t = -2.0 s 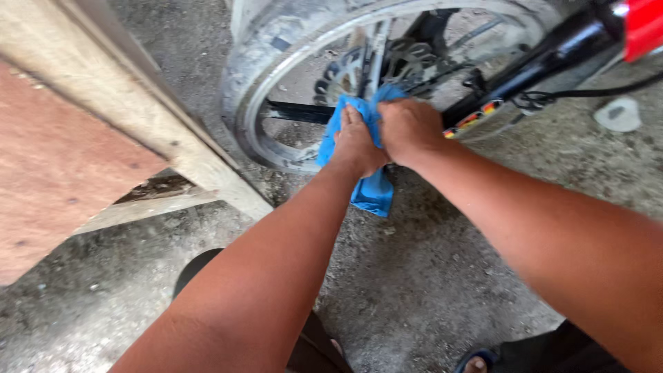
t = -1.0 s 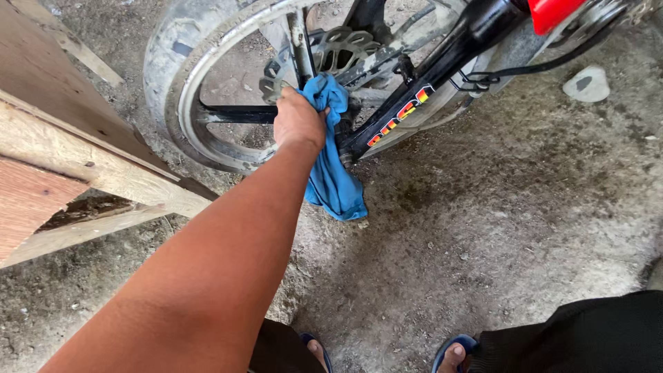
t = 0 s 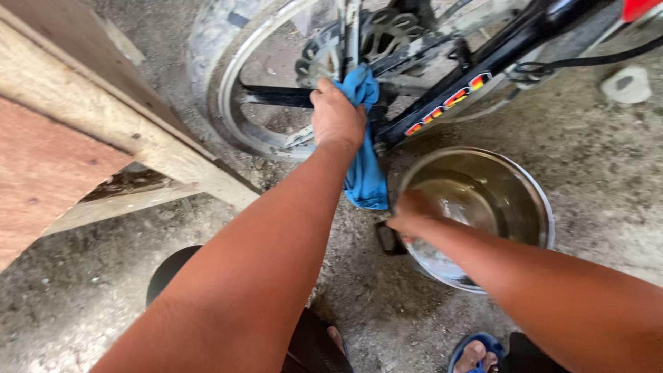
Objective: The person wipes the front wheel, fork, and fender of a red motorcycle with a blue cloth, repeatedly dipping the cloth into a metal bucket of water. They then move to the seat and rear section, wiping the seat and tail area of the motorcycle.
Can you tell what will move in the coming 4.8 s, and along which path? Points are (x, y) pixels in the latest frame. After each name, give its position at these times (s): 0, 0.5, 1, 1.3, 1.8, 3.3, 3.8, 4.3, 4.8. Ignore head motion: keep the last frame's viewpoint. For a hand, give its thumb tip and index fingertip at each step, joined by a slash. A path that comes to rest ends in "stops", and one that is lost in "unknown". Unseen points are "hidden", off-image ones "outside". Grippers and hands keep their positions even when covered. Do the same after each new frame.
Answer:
blue cloth: (364, 140) (438, 92) (424, 209) (430, 229) (419, 205) (422, 195) (421, 217) (450, 177) (439, 188)
metal pot with black handle: (473, 220) (440, 214) stops
left hand: (364, 107)/(326, 85) (393, 7)/(372, 50) (415, 183)/(408, 170) (423, 189)/(413, 194) (397, 172)/(395, 187) unknown
right hand: (392, 222)/(408, 225) (435, 173)/(428, 158) (413, 250)/(420, 220) (443, 259)/(453, 241) (418, 168)/(423, 176) (430, 195)/(439, 178) (448, 250)/(440, 240) (492, 167)/(493, 147) (464, 165)/(443, 162)

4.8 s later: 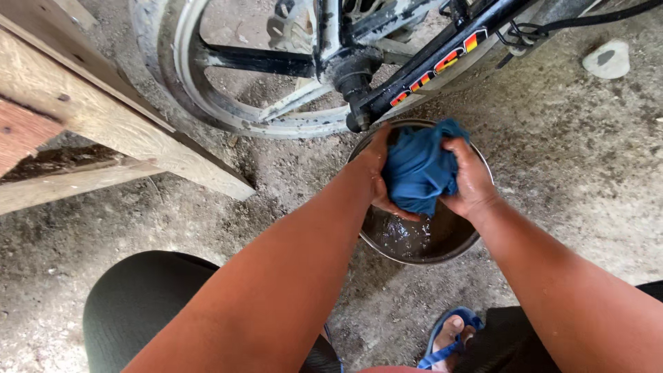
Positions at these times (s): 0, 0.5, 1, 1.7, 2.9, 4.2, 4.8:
blue cloth: (420, 166) (428, 171) (432, 178) (479, 98) (382, 74) (355, 50) (347, 72)
left hand: (387, 121)/(407, 168) (425, 138)/(397, 133) (430, 133)/(405, 137) (428, 182)/(408, 151) (362, 42)/(368, 71) (346, 80)/(334, 85) (330, 92)/(316, 89)
right hand: (446, 140)/(424, 138) (436, 137)/(411, 138) (442, 140)/(414, 149) (539, 47)/(513, 63) unknown

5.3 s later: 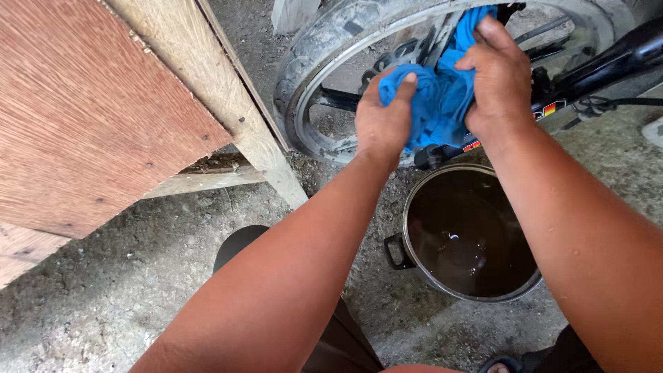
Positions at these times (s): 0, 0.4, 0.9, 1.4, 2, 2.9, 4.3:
blue cloth: (437, 98) (442, 105) (443, 82) (451, 67) (468, 78) (401, 100) (342, 111)
left hand: (413, 81)/(401, 72) (427, 94)/(382, 86) (421, 60)/(389, 63) (430, 39)/(411, 38) (409, 43)/(397, 55) (363, 120)/(378, 124) (324, 98)/(320, 95)
right hand: (458, 74)/(458, 41) (452, 78)/(447, 46) (448, 76)/(444, 30) (454, 76)/(448, 26) (533, 21)/(545, 8) (415, 26)/(416, 30) (351, 116)/(337, 103)

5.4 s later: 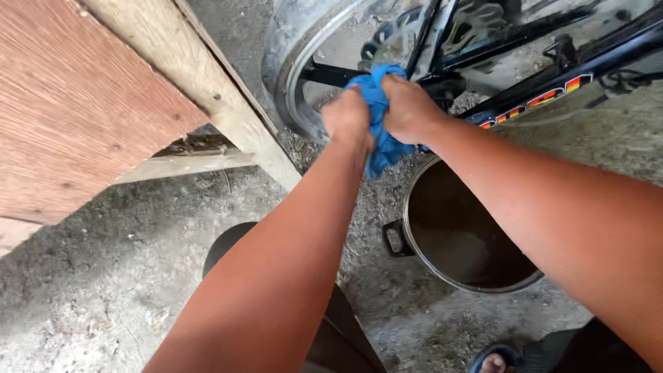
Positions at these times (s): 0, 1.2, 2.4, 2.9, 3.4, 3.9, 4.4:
blue cloth: (378, 114) (375, 145) (387, 122) (382, 118) (381, 118) (364, 143) (370, 146)
left hand: (345, 90)/(351, 103) (298, 125)/(338, 120) (405, 114)/(388, 102) (383, 132)/(375, 127) (383, 140)/(383, 136) (365, 140)/(352, 133) (353, 133)/(350, 136)
right hand: (378, 114)/(369, 93) (454, 120)/(440, 116) (409, 171)/(408, 146) (397, 170)/(395, 140) (392, 172)/(391, 131) (382, 185)/(374, 159) (398, 180)/(393, 143)

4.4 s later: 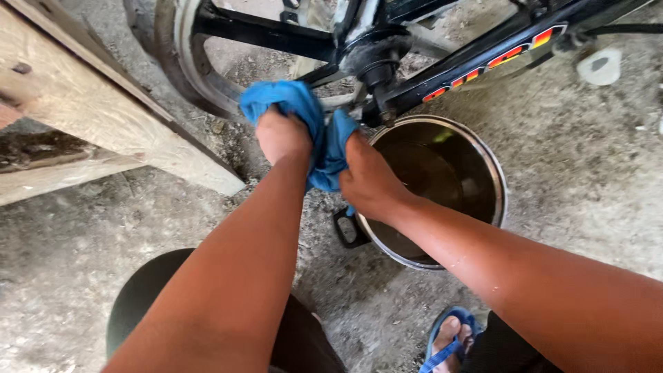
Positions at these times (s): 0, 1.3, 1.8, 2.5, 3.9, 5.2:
blue cloth: (311, 126) (309, 130) (297, 114) (303, 129) (319, 138) (356, 186)
left hand: (287, 110)/(284, 114) (277, 94)/(264, 99) (233, 46)/(219, 47) (269, 118)/(253, 114) (291, 116)/(285, 120) (330, 162)/(336, 149)
right hand: (350, 167)/(339, 123) (343, 159)/(340, 110) (342, 149)/(334, 82) (349, 162)/(340, 117) (355, 167)/(358, 154) (386, 175)/(390, 178)

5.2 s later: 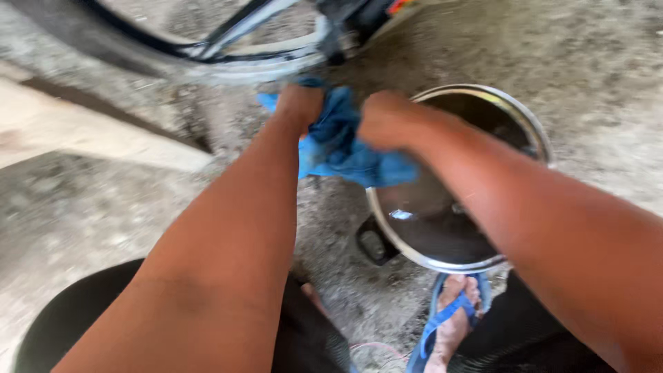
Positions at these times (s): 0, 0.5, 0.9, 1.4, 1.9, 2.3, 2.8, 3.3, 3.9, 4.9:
blue cloth: (337, 140) (337, 114) (381, 65) (387, 64) (368, 84) (340, 63) (351, 70) (342, 62) (325, 85) outside
left hand: (307, 116)/(312, 99) (312, 45)/(314, 55) outside (319, 63)/(270, 27) (332, 98)/(330, 74) (289, 60)/(301, 62) (297, 63)/(306, 65) (293, 58)/(300, 61) (275, 69)/(281, 73) outside
right hand: (365, 121)/(372, 125) (357, 77)/(357, 74) (406, 26)/(424, 5) (374, 51)/(387, 10) (368, 64)/(369, 30) (385, 34)/(394, 23) (381, 51)/(388, 39) (377, 50)/(383, 39) (370, 83)/(373, 76) outside

